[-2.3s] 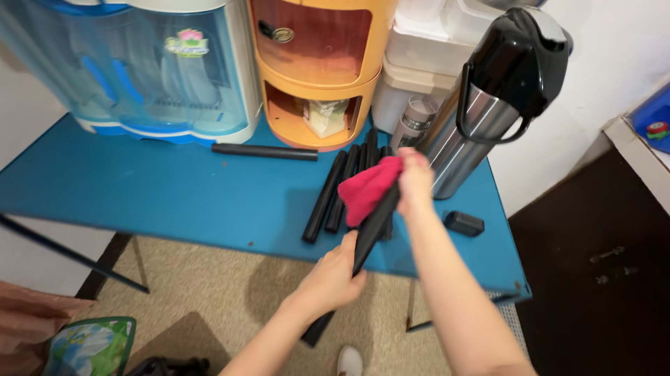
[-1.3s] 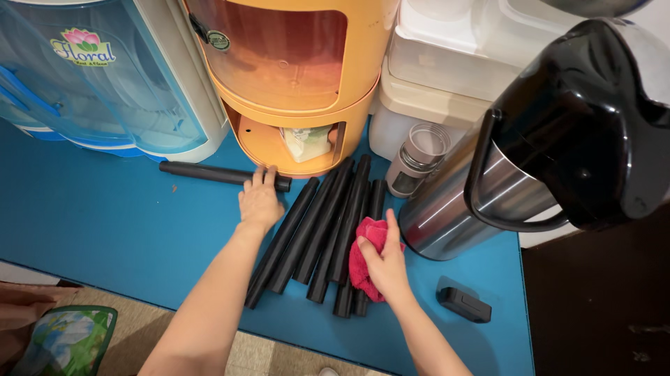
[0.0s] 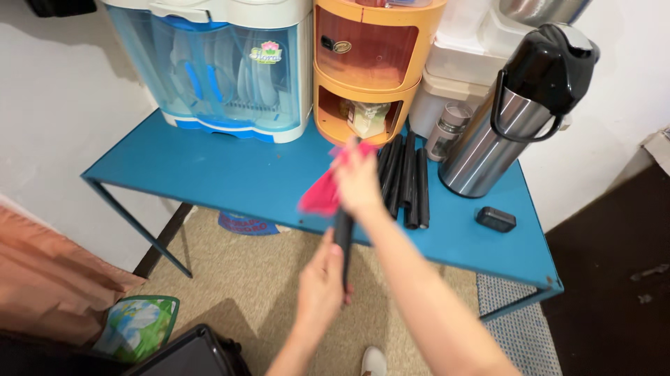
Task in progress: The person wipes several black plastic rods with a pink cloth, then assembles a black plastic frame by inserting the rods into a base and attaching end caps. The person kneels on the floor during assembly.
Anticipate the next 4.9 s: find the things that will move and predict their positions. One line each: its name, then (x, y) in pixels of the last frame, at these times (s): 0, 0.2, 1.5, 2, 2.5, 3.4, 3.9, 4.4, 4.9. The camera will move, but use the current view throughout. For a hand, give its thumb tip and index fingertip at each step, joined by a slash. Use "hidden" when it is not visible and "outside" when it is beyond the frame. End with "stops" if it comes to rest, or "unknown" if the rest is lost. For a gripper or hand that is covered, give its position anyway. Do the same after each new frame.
pink cloth: (327, 188) (350, 183) (409, 207) (415, 173) (386, 196) (382, 199) (406, 176) (388, 220) (413, 189)
black plastic rod: (344, 221) (339, 254) (400, 227) (428, 225) (405, 214) (401, 221) (416, 223) (409, 226) (428, 243)
left hand: (336, 249)/(333, 231) (329, 282)/(327, 260) (395, 294)/(387, 264) (429, 286)/(410, 236) (385, 230)/(404, 244) (383, 238)/(399, 244) (405, 262)/(398, 242) (395, 253)/(399, 246) (417, 270)/(413, 249)
right hand: (339, 166)/(352, 142) (334, 186)/(356, 157) (367, 229)/(376, 203) (434, 143)/(429, 136) (404, 186)/(404, 177) (396, 187)/(400, 175) (423, 147)/(414, 148) (390, 217)/(420, 192) (437, 152)/(425, 156)

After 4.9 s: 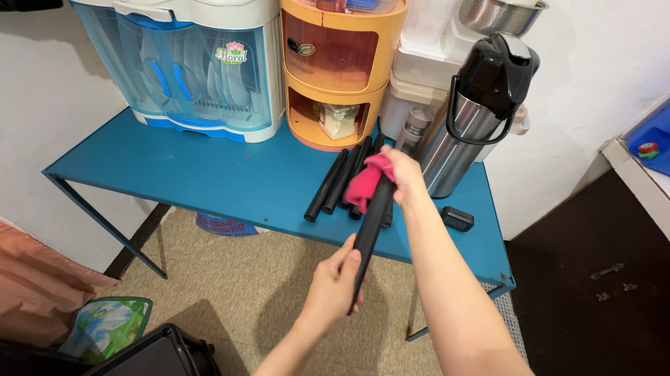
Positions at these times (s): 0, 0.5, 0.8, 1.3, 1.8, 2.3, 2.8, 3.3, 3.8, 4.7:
pink cloth: (366, 181) (329, 208) (301, 241) (335, 311) (310, 232) (290, 242) (361, 301) (277, 267) (309, 288) (333, 150)
black plastic rod: (371, 230) (344, 206) (298, 206) (277, 207) (293, 194) (294, 222) (139, 197) (248, 214) (250, 191) (339, 189)
left hand: (356, 253)/(358, 235) (312, 215)/(309, 229) (241, 129)/(251, 141) (169, 125)/(199, 147) (241, 138)/(255, 162) (211, 137)/(226, 161) outside/(35, 162) (175, 157)/(191, 170) (174, 119)/(199, 129) (352, 172)/(347, 168)
right hand: (387, 145)/(378, 149) (323, 197)/(323, 181) (288, 223)/(286, 194) (314, 264)/(293, 253) (283, 216)/(292, 143) (267, 231)/(267, 184) (333, 278)/(329, 273) (251, 271)/(248, 213) (276, 228)/(267, 231) (348, 108)/(347, 107)

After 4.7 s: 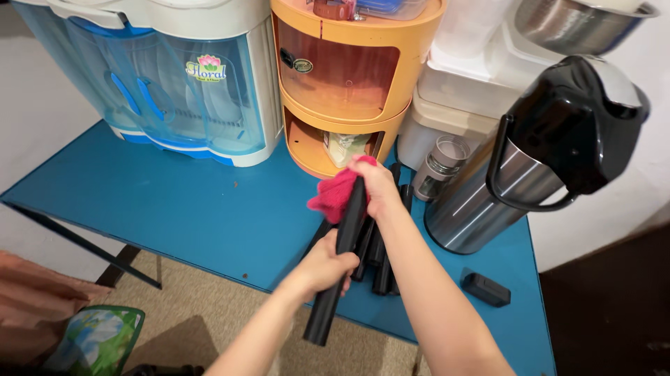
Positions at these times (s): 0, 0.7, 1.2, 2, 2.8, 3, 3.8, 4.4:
pink cloth: (337, 192) (317, 195) (314, 167) (311, 200) (432, 256) (435, 263) stops
black plastic rod: (341, 251) (316, 235) (316, 247) (296, 248) (314, 221) stops
left hand: (355, 261)/(350, 248) (335, 238)/(328, 230) (332, 248)/(325, 232) (312, 258)/(312, 248) (306, 241)/(301, 209) (309, 246)/(306, 218) (188, 329)/(165, 312) outside
right hand: (354, 160)/(354, 155) (309, 219)/(308, 201) (329, 137)/(322, 131) (302, 204)/(322, 175) (396, 253)/(408, 232) (384, 250)/(391, 230) (303, 270)/(298, 258) outside

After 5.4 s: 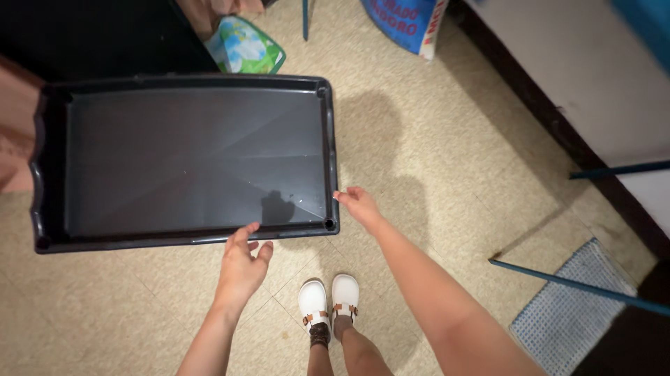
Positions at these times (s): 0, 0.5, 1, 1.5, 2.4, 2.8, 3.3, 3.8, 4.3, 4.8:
black plastic two-tier rack frame: (188, 162) (191, 172) (284, 172) (408, 209) (374, 198) (370, 177) (341, 254) (353, 259) (358, 224) (357, 223)
black flared foot cap: hidden hidden (483, 282) (638, 367) (457, 349) (433, 348) outside outside outside outside
left hand: (268, 243)/(255, 223) (280, 244)/(263, 223) (328, 169)/(309, 172) (378, 276)/(336, 218) (262, 221)/(267, 181) (239, 211)/(229, 172) (206, 223)/(190, 178) (237, 196)/(242, 162) (238, 199)/(245, 148) (257, 210)/(293, 168)
right hand: (338, 194)/(349, 189) (327, 189)/(323, 198) (365, 173)/(330, 204) (405, 128)/(365, 166) (354, 320)/(379, 273) (334, 296)/(352, 280) (385, 311)/(407, 296) (400, 345)/(431, 337) (332, 300)/(358, 300) (328, 301)/(356, 305)

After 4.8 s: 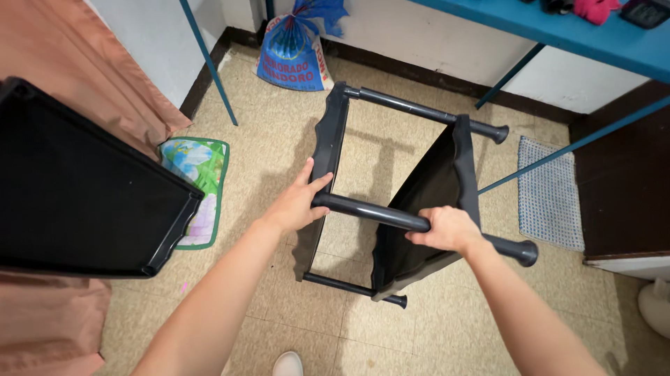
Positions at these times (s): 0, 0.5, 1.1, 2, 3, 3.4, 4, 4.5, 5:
black plastic two-tier rack frame: (382, 193) (371, 195) (350, 217) (338, 237) (342, 239) (346, 239) (285, 258) (278, 256) (274, 236)
black flared foot cap: (515, 250) (488, 240) (473, 234) (450, 277) (458, 282) (460, 292) (403, 273) (396, 242) (388, 220)
left hand: (326, 215)/(332, 173) (309, 206)/(319, 180) (300, 194)/(305, 171) (279, 220)/(281, 205) (282, 234)/(281, 214) (277, 232)/(281, 218) (209, 194)/(197, 175) (320, 261)/(312, 246) (351, 274)/(329, 237)
right hand: (409, 239)/(424, 232) (397, 226)/(409, 218) (372, 225)/(387, 205) (304, 252)/(307, 240) (307, 260)/(310, 247) (305, 266)/(312, 257) (301, 283)/(289, 258) (376, 272)/(384, 270) (361, 258)/(376, 248)

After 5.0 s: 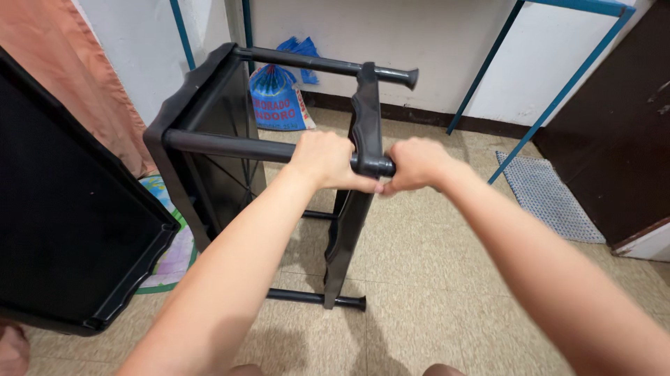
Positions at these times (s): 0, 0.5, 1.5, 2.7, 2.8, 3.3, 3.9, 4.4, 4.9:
black plastic two-tier rack frame: (272, 167) (274, 170) (275, 169) (253, 166) (252, 166) (252, 162) (253, 157) (241, 168) (239, 152)
black flared foot cap: (403, 167) (411, 172) (406, 168) (364, 163) (361, 163) (369, 160) (363, 155) (344, 168) (322, 174)
left hand: (377, 193)/(341, 163) (360, 200)/(328, 167) (361, 195)/(336, 162) (319, 187)/(289, 136) (318, 187)/(288, 136) (318, 184)/(292, 133) (319, 175)/(284, 117) (290, 189)/(257, 150) (244, 168)/(207, 130)
right hand: (384, 188)/(399, 176) (399, 186)/(401, 180) (390, 181)/(402, 165) (349, 182)/(362, 180) (354, 179)/(366, 171) (346, 173)/(355, 167) (345, 168)/(360, 148) (338, 181)/(341, 184) (317, 185)/(332, 187)

